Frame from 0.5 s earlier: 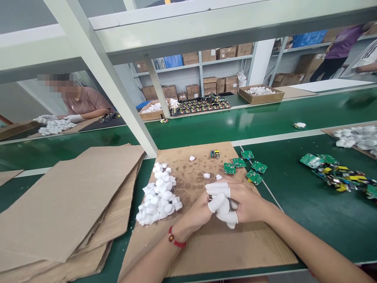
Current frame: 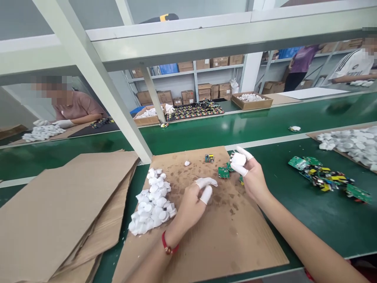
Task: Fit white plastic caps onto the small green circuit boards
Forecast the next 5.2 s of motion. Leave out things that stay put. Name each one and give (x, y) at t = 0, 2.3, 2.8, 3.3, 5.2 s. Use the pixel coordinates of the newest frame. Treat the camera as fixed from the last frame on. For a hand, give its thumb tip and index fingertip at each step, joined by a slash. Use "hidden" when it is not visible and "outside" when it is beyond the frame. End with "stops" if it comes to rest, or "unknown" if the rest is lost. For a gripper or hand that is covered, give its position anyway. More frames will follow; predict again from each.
green circuit board with white cap: (238, 161) (289, 152) (221, 132) (309, 124) (309, 124)
small green circuit board: (242, 179) (242, 179) (242, 179) (235, 205) (247, 214)
right hand: (231, 164)/(235, 150) (219, 171)/(215, 157) (214, 133)/(214, 131) (232, 168)/(225, 159) unknown

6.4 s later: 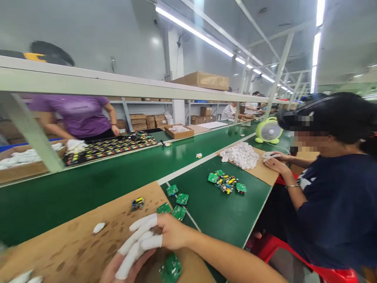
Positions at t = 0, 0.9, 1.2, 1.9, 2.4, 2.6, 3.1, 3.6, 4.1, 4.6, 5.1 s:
small green circuit board: (171, 269) (171, 269) (171, 269) (139, 250) (144, 259) (144, 259) (145, 268) (152, 280) (151, 273) (153, 268) (154, 266)
white cap: hidden hidden hidden (163, 206) (158, 238) (157, 248) (161, 260) (167, 277) (163, 266) (160, 261) (162, 264)
left hand: (136, 247)/(144, 224) (150, 246)/(136, 231) (143, 246)/(142, 232) (133, 257)/(139, 236) (140, 266)/(151, 243) (141, 267)/(151, 242) outside/(152, 255) outside/(165, 246) (155, 280)/(163, 266) (158, 274)/(163, 273) (150, 279)/(161, 266)
right hand: (142, 249)/(131, 234) (139, 272)/(131, 255) (148, 233)/(142, 223) (162, 206)/(160, 202) (153, 243)/(146, 241) (153, 251)/(147, 253) (155, 264)/(136, 241) outside (152, 278)/outside (147, 273)/outside outside

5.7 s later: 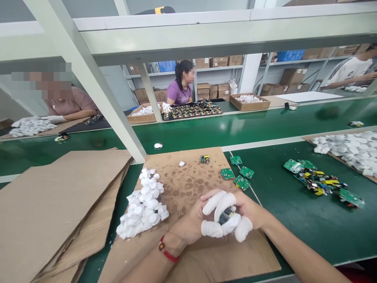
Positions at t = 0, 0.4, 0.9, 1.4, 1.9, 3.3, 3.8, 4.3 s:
small green circuit board: (227, 216) (229, 225) (231, 234) (228, 215) (223, 212) (217, 214) (218, 213) (219, 211)
white cap: (231, 224) (233, 231) (232, 243) (230, 217) (225, 219) (220, 210) stops
left hand: (232, 236)/(226, 208) (233, 245)/(226, 219) (232, 250)/(229, 214) (232, 238)/(229, 205) (226, 232)/(229, 214) (216, 210)/(228, 198) (212, 210)/(228, 202) (216, 207)/(227, 210)
right hand: (240, 246)/(214, 223) (244, 252)/(216, 228) (245, 245)/(219, 236) (227, 229)/(218, 230) (235, 213)/(218, 211) unknown

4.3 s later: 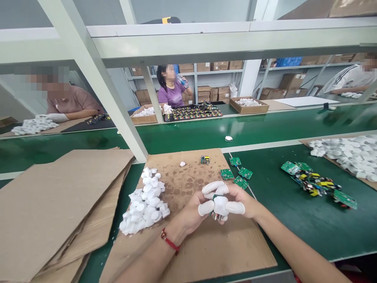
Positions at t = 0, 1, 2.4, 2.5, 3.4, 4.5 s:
small green circuit board: (219, 208) (220, 205) (214, 206) (214, 206) (211, 204) (208, 195)
left hand: (216, 203)/(226, 206) (221, 200)/(229, 199) (224, 199)/(223, 215) (229, 205)/(222, 214) (220, 196)/(222, 207) (207, 181)/(215, 193)
right hand: (224, 208)/(210, 199) (219, 206)/(206, 200) (217, 223)/(211, 202) (217, 226)/(211, 203) (224, 232)/(197, 190) (212, 194)/(206, 178)

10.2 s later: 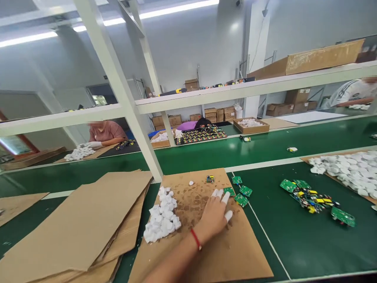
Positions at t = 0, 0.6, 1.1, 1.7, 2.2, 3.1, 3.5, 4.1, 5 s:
small green circuit board: (229, 192) (232, 212) (235, 229) (230, 224) (230, 225) (212, 201) (208, 199) (205, 200) (203, 197)
white cap: hidden hidden hidden hidden (175, 206) (226, 187) (226, 182) (215, 199) (212, 199)

